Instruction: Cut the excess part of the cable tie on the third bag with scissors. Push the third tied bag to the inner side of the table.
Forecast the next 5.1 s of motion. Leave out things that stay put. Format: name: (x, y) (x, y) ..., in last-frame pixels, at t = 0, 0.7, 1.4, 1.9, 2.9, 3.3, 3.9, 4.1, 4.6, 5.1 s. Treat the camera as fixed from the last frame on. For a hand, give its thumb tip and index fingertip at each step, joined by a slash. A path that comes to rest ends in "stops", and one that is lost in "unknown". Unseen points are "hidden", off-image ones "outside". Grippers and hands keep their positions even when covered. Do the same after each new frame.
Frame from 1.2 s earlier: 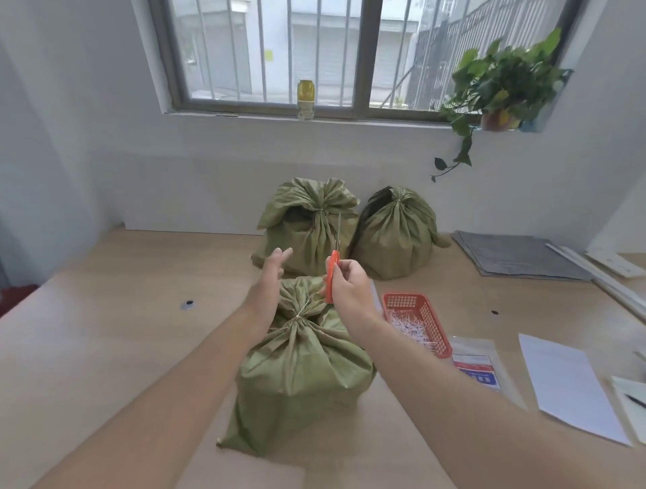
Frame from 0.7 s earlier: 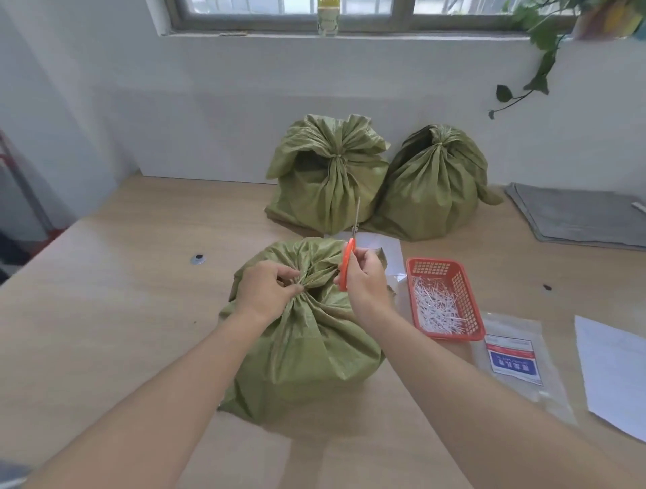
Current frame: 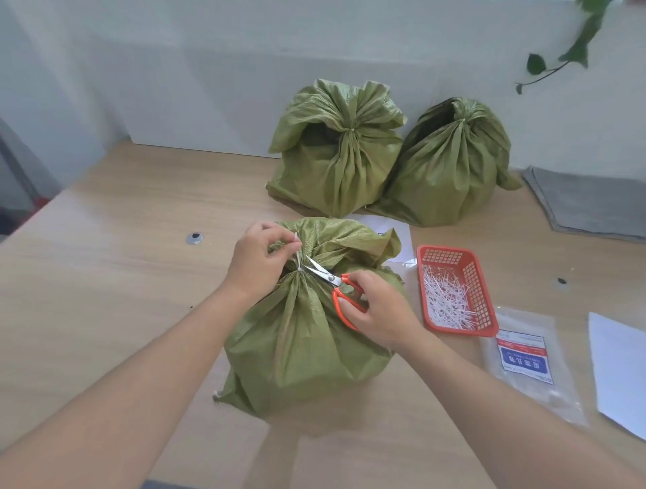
orange-handled scissors: (336, 282) (330, 278) (348, 266) (400, 273) (507, 326) (487, 342) (469, 370) (465, 382) (461, 387) (456, 389)
white cable tie tail: (299, 252) (300, 244) (310, 232) (363, 267) (503, 297) hidden hidden hidden hidden hidden
left hand: (299, 245)/(299, 243) (301, 242)/(302, 237) (312, 234)/(311, 232) (367, 258)/(361, 259) (508, 294)/(503, 298) (476, 281)/(472, 283) (448, 291)/(456, 299) (439, 300)/(442, 310) (429, 330)/(425, 335) (430, 344)/(431, 352)
right hand: (339, 297)/(345, 287) (336, 289)/(335, 272) (353, 277)/(355, 289) (400, 279)/(392, 293) (513, 341)/(515, 338) (493, 347)/(497, 348) (476, 372)/(484, 379) (470, 387)/(483, 395) (467, 389)/(478, 398) (462, 396)/(476, 402)

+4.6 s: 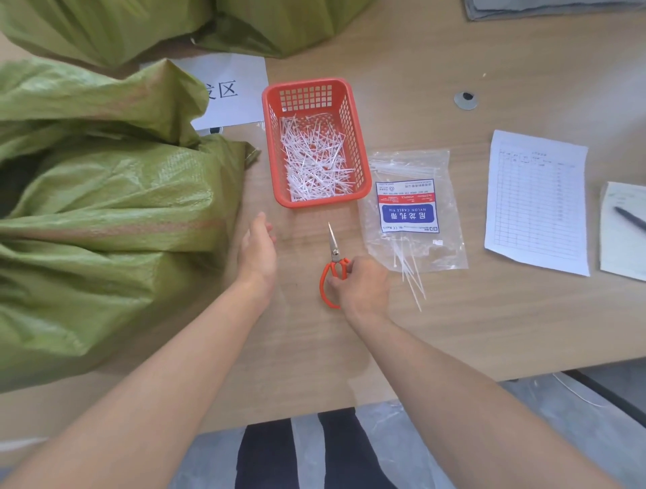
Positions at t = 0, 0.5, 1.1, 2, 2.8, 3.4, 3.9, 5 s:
green woven bag: (106, 217) (106, 217) (106, 217) (106, 217) (104, 248) (93, 245) outside outside
left hand: (260, 216)/(271, 221) (265, 233)/(280, 240) (253, 179)/(284, 193) unknown
right hand: (332, 270)/(343, 278) (329, 279)/(341, 282) (361, 186)/(354, 206) unknown

